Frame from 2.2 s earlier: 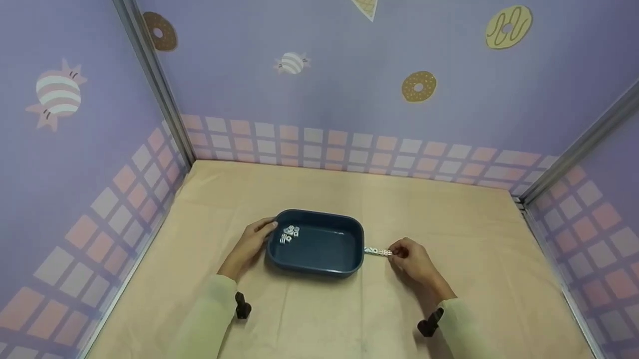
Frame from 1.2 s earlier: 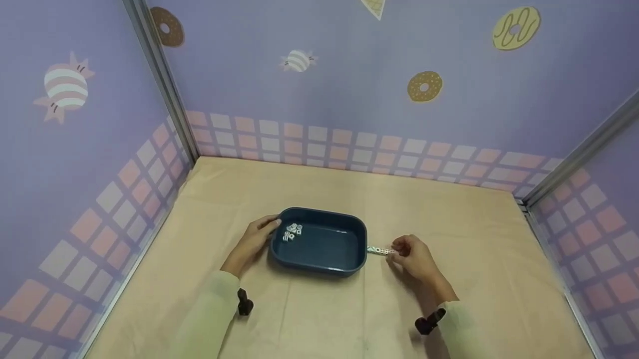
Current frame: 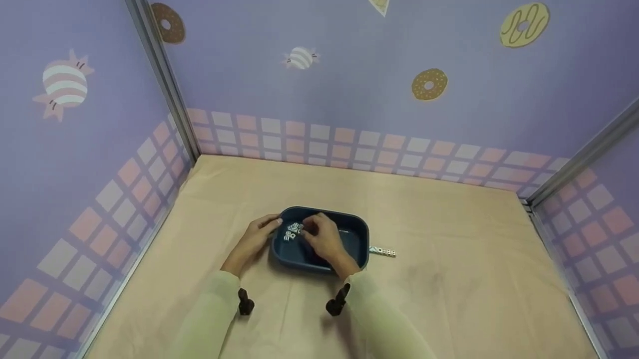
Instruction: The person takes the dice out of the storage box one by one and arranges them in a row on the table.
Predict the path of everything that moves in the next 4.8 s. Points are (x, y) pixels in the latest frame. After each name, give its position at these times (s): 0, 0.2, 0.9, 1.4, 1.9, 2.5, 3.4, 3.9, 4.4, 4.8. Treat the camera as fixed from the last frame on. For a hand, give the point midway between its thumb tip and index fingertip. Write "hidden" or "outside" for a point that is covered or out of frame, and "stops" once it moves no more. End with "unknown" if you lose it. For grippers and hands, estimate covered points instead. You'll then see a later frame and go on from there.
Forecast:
small white die: hidden hidden (300, 238) (300, 239) (301, 239) (340, 235) (401, 253) stops
right hand: (299, 224) (297, 229) (297, 235) (298, 236) (299, 236) (338, 234) (398, 251) (396, 252) (396, 250) (381, 230)

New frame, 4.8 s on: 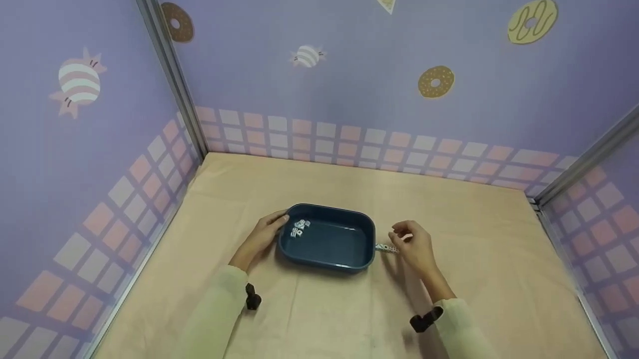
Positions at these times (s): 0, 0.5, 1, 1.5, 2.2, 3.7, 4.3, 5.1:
small white die: hidden hidden hidden (307, 223) (308, 232) (406, 238) (411, 253) (410, 252)
right hand: (387, 228) (327, 220) (305, 214) (303, 217) (304, 228) (401, 236) (406, 249) (403, 248)

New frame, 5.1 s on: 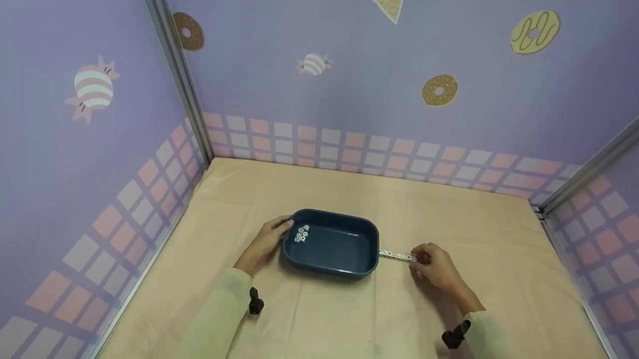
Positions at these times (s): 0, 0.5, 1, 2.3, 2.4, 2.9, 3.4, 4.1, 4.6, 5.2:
small white die: hidden hidden hidden (302, 241) (303, 241) (305, 244) (305, 244) (309, 236) (363, 231) (421, 257)
right hand: (407, 255) (371, 233) (322, 223) (299, 238) (300, 238) (303, 240) (301, 241) (305, 232) (359, 228) (416, 254)

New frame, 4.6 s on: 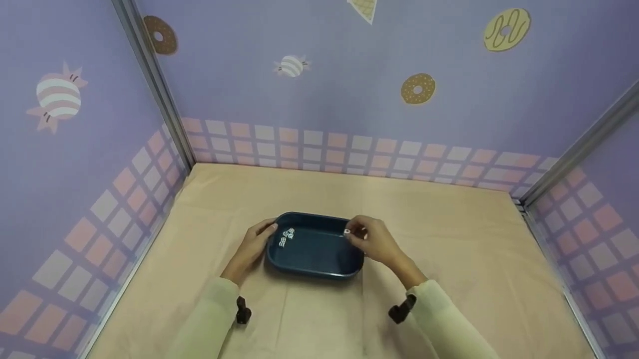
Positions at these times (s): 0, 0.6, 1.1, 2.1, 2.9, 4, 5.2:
small white die: (346, 232) (406, 255) stops
small white die: hidden hidden hidden hidden hidden (289, 238) (303, 238)
right hand: (343, 230) (401, 252) (402, 255) (394, 253) (310, 234) (285, 236) (301, 234)

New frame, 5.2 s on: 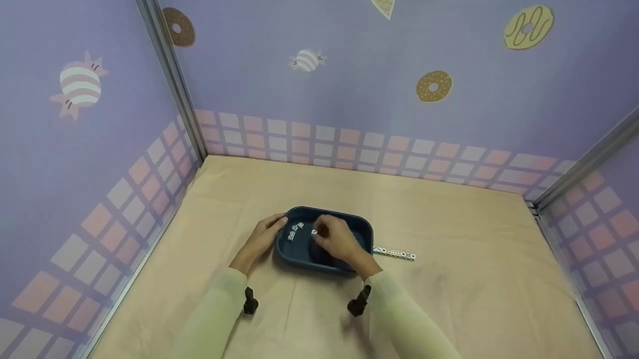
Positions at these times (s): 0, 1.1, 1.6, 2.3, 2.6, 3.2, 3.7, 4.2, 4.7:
small white die: (313, 232) (419, 251) (417, 257) stops
right hand: (311, 228) (415, 248) (414, 255) (412, 251) (394, 233) (320, 223) (289, 228) (286, 236) (290, 238)

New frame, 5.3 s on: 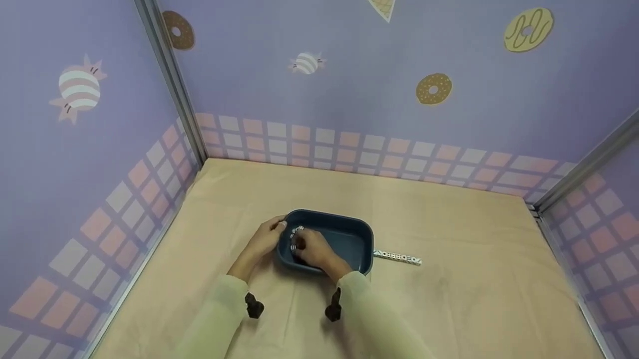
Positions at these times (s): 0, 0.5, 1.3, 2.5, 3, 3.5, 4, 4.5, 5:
small white die: (293, 247) (293, 248) (386, 243) (424, 261) stops
right hand: (290, 242) (290, 243) (380, 239) (420, 259) (415, 253) (356, 231) (306, 219) (298, 221) (295, 225)

